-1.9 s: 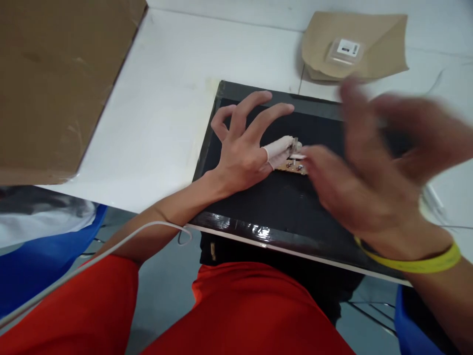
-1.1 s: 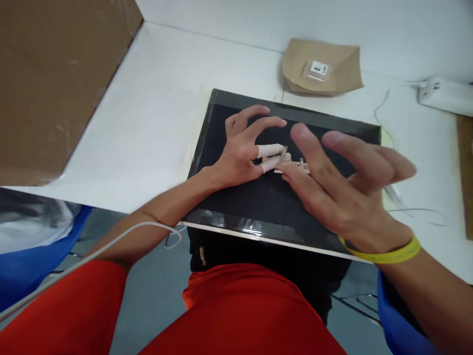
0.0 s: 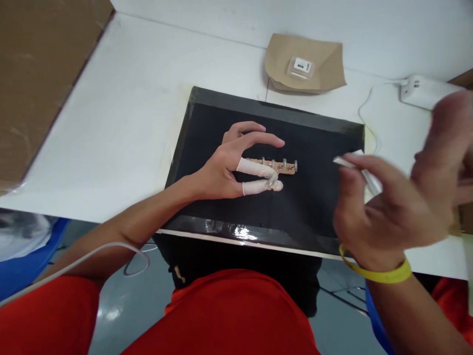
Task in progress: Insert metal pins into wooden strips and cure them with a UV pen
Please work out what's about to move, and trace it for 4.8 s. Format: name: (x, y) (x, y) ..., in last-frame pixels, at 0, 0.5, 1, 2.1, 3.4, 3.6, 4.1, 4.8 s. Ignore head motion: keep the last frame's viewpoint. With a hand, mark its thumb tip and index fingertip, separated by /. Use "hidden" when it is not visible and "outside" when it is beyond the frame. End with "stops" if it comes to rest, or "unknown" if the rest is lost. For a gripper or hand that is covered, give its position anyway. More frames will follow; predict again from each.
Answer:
small white pointed swab: (343, 163) (317, 164) (302, 157) (321, 155) (282, 173) (283, 178) (294, 170) (301, 156)
metal pin with clear sleeve: (273, 181) (271, 167) (272, 167) (271, 166) (270, 171) (269, 171) stops
left hand: (269, 184)/(271, 180) (266, 169)/(265, 164) (268, 167)/(267, 161) (267, 164)/(266, 165) (269, 172)/(264, 168) (268, 169)/(263, 169) (266, 167)/(263, 168) (265, 168)/(267, 167)
right hand: (316, 180)/(324, 163) (306, 181)/(308, 169) (301, 173)/(295, 161) (299, 174)/(301, 159) (291, 179)/(287, 171) (297, 177)/(293, 170) (297, 174)/(290, 165) (298, 163)/(295, 154)

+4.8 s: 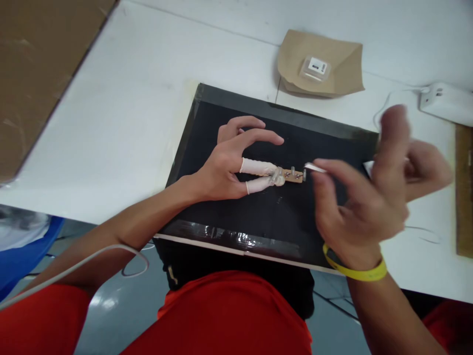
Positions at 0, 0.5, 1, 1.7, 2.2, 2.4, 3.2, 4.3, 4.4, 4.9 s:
small white pointed swab: (315, 168) (326, 165) (312, 169) (332, 213) (338, 217) (339, 224) (322, 232) (313, 239) stops
metal pin with clear sleeve: (276, 177) (275, 177) (274, 182) (258, 167) stops
left hand: (272, 176)/(274, 175) (273, 175)/(274, 175) (275, 179)/(274, 178) (256, 168)/(255, 169) (257, 174)/(257, 165) (256, 180)/(262, 160) (257, 171)/(257, 166) (178, 213)/(177, 196) (151, 237)/(146, 220) (262, 279)/(270, 261)
right hand: (310, 175)/(309, 165) (310, 177)/(309, 167) (301, 183)/(299, 172) (330, 217)/(329, 210) (336, 222)/(334, 215) (337, 228)/(335, 219) (322, 233)/(321, 229) (314, 240)/(313, 236) (315, 240)/(314, 236) (317, 240)/(318, 237)

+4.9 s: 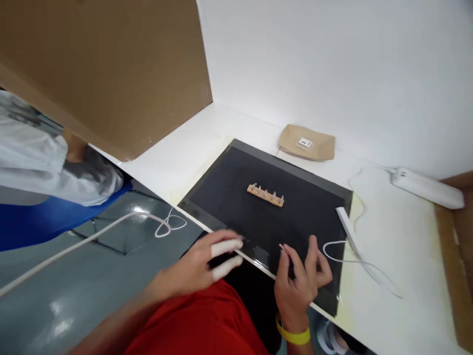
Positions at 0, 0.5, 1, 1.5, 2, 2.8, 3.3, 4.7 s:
left hand: (234, 254)/(243, 242) (258, 200)/(266, 185) (258, 199)/(262, 187) (256, 195)/(261, 188) (257, 199)/(260, 186) (254, 195)/(259, 187) (260, 186)/(262, 181) (259, 199)/(259, 190)

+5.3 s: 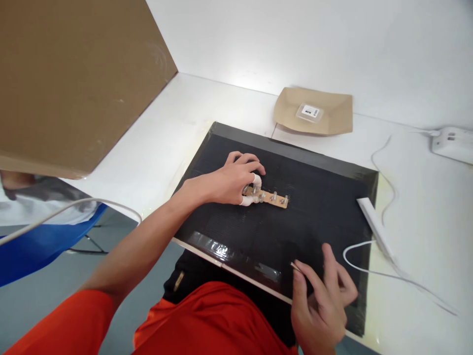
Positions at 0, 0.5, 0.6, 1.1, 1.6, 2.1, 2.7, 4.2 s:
small metal pin: (255, 192) (255, 192) (255, 192) (255, 192) hidden hidden hidden (231, 197)
clear plastic sleeve: (255, 189) (255, 189) (255, 189) (254, 189) hidden hidden hidden (221, 187)
left hand: (249, 196)/(251, 193) (249, 196)/(251, 192) (248, 196)/(251, 192) (249, 192)/(251, 190) (249, 190)/(252, 190) (252, 190)/(252, 192) (249, 195)/(247, 198) (220, 199)/(217, 184)

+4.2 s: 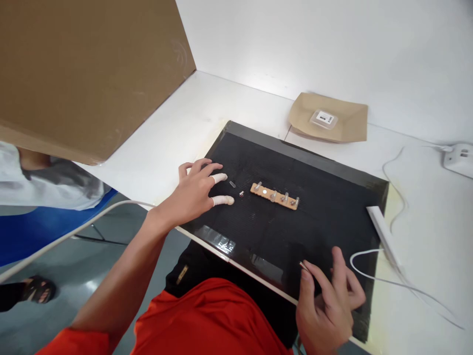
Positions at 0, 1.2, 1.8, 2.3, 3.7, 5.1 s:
small white pointed swab: (304, 265) (310, 262) (310, 259) (314, 260) (313, 264) (316, 268)
clear plastic sleeve: (232, 183) (231, 186) (224, 205) (217, 210) (226, 207) (226, 211)
left hand: (231, 195)/(228, 180) (230, 179)/(228, 186) (222, 202)/(215, 204) (213, 207)/(216, 205) (226, 205)/(221, 213) (227, 215)/(229, 210)
right hand: (304, 269)/(301, 262) (309, 267)/(307, 260) (310, 264)/(308, 255) (313, 264)/(313, 256) (313, 268)/(309, 259) (315, 271)/(312, 262)

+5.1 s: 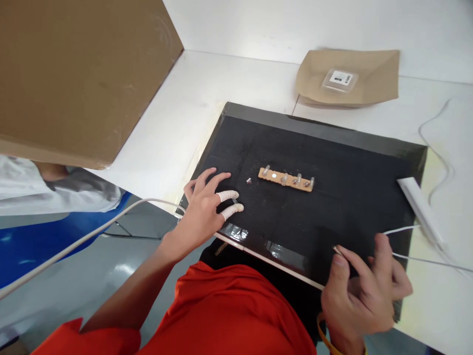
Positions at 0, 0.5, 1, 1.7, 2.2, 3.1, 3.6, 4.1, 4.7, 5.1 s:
clear plastic sleeve: (235, 200) (234, 198) (233, 192) (232, 183) (230, 185) hidden hidden hidden hidden hidden
left hand: (236, 204)/(238, 199) (238, 199)/(232, 196) (233, 182)/(234, 179) (223, 183)/(235, 172) (224, 187)/(235, 181) (252, 173)/(249, 182) (255, 172)/(251, 180) (262, 177)/(251, 182) (260, 178)/(255, 178) (251, 189)/(258, 168)

